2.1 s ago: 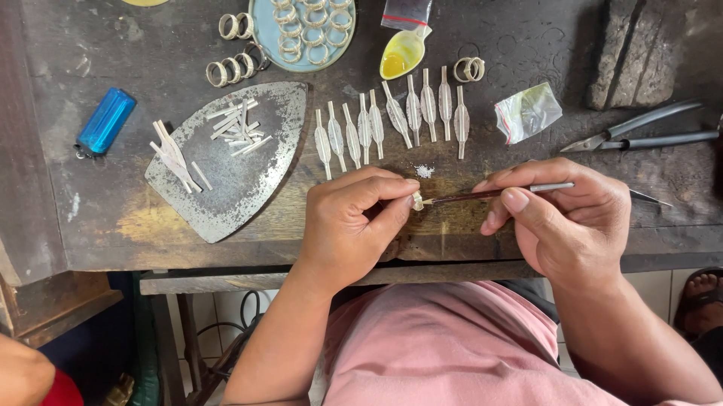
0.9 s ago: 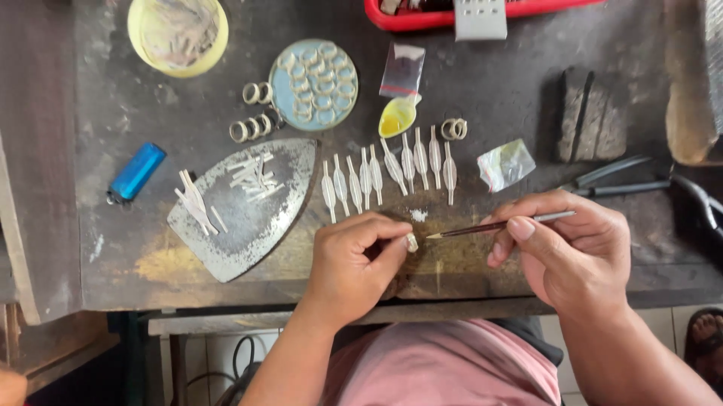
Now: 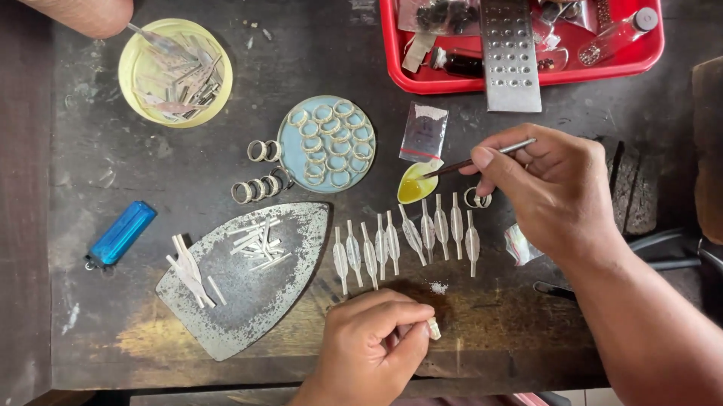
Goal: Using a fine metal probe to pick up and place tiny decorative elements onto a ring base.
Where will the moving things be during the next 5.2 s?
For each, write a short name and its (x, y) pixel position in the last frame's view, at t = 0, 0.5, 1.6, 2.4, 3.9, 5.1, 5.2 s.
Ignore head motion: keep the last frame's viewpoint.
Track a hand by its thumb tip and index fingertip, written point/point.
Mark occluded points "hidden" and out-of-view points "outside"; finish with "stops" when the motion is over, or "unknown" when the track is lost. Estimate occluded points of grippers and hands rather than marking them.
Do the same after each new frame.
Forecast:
fine brush with brown and silver handle: (478, 159) (477, 161) (528, 347) (524, 349) (514, 306) (516, 325) (516, 326)
right hand: (475, 153)/(473, 158) (476, 153)/(473, 160) (542, 354)/(533, 340) (536, 353)/(526, 340) (522, 308)/(518, 294) (532, 331)/(519, 317) (530, 330)/(518, 317)

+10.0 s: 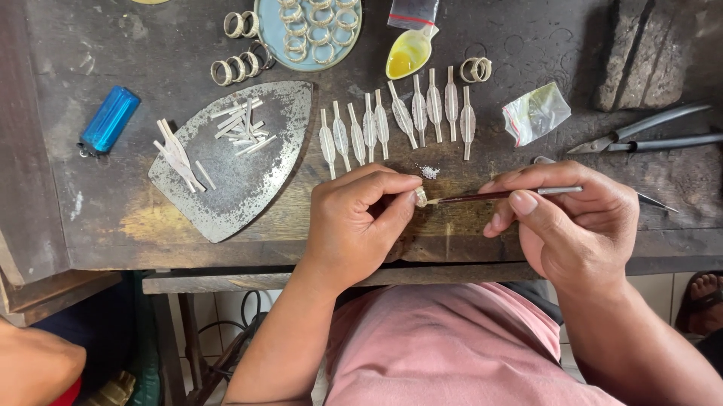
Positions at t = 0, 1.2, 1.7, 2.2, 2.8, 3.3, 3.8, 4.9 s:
small silver ring: (420, 197) (421, 198) (420, 197) (421, 197) (420, 197) (420, 197) (413, 196) (416, 215)
fine brush with brown and silver handle: (504, 195) (505, 194) (505, 193) (504, 192) (505, 193) (505, 195) (525, 188) (516, 195)
left hand: (412, 189)/(419, 184) (414, 190)/(420, 186) (414, 190)/(420, 186) (415, 189)/(422, 185) (413, 189)/(421, 185) (415, 189)/(422, 184) (410, 192)/(416, 184) (413, 222)/(410, 217)
right hand: (512, 195)/(508, 183) (514, 191)/(509, 185) (516, 192)/(511, 183) (512, 191)/(507, 182) (513, 191)/(510, 185) (514, 193)/(509, 186) (541, 186)/(536, 185) (533, 190)/(526, 189)

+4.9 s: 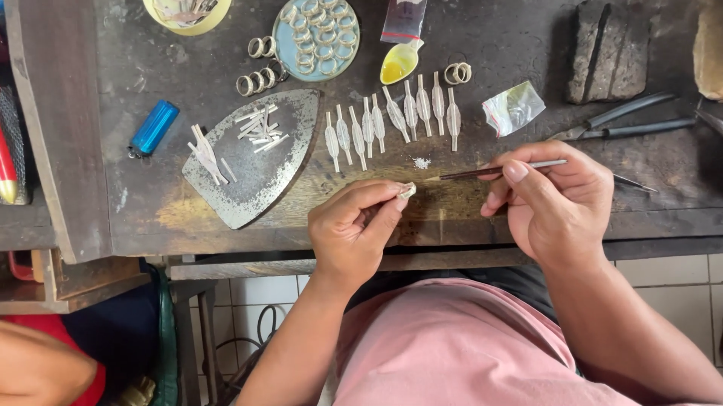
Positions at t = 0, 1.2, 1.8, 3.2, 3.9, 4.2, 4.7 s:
small silver ring: (407, 191) (405, 187) (404, 187) (409, 197) (440, 219) (454, 222) (442, 224)
fine brush with brown and silver handle: (495, 170) (483, 180) (482, 182) (503, 171) (436, 183) (466, 175) (460, 184)
left hand: (405, 199)/(400, 191) (398, 186)/(395, 188) (397, 187)/(394, 189) (413, 209)/(400, 207) (442, 228)/(435, 222) (425, 223)/(429, 208) (436, 227)/(435, 190)
right hand: (508, 164)/(503, 166) (498, 180)/(491, 176) (493, 181)/(488, 177) (511, 186)/(498, 162) (449, 215)/(438, 182) (461, 222)/(460, 185) (446, 211)/(449, 204)

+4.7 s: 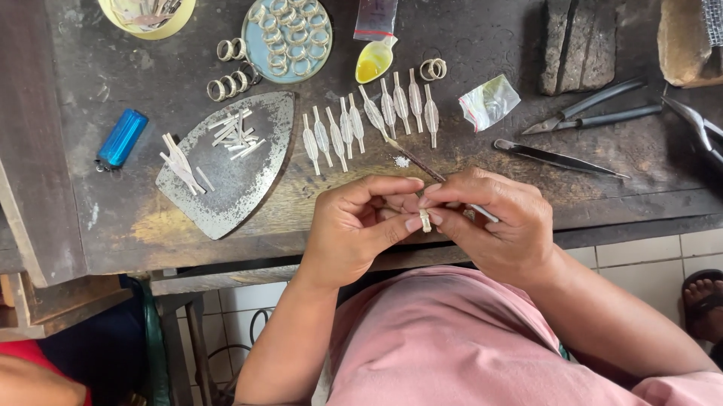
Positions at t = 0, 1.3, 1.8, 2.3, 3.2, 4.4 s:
small silver ring: (425, 220) (387, 170) (385, 166) (385, 167) (393, 194) (400, 194)
fine brush with brown and silver handle: (441, 179) (415, 5) (416, 8) (414, 2) (474, 169) (468, 173)
left hand: (420, 224)/(416, 186) (385, 159)/(388, 156) (385, 157)/(385, 151) (383, 156)/(383, 153) (386, 183)/(391, 182) (392, 183)/(398, 182)
right hand: (429, 207)/(431, 199) (406, 6)/(411, 5) (410, 7)/(410, 7) outside (487, 163)/(485, 164) (471, 174)/(471, 165)

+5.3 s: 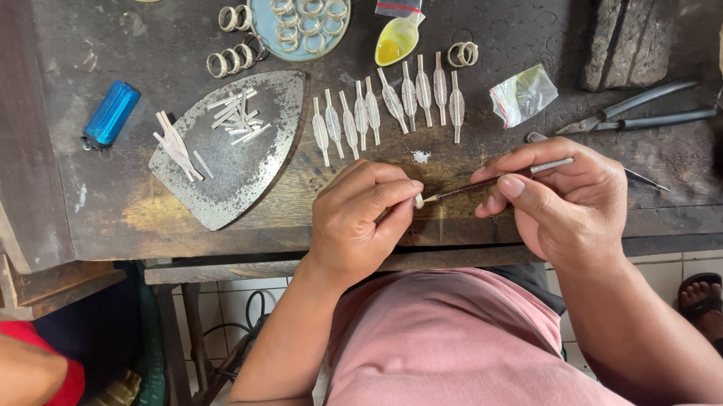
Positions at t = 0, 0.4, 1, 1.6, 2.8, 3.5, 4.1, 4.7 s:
small silver ring: (419, 201) (416, 196) (411, 171) (408, 168) (404, 172) (409, 191) stops
fine brush with brown and silver handle: (497, 180) (507, 175) (494, 151) (491, 152) (507, 162) (487, 167) (487, 172) (489, 174)
left hand: (409, 187)/(417, 188) (407, 184)/(415, 182) (408, 175)/(404, 172) (409, 173)/(402, 173) (398, 173)/(396, 170) (402, 179)/(413, 171) stops
right hand: (503, 181)/(502, 170) (512, 174)/(511, 166) (499, 151)/(502, 141) (495, 152)/(499, 144) (533, 156)/(518, 157) (506, 157)/(492, 159) (497, 168)/(491, 163) (505, 177)/(495, 157)

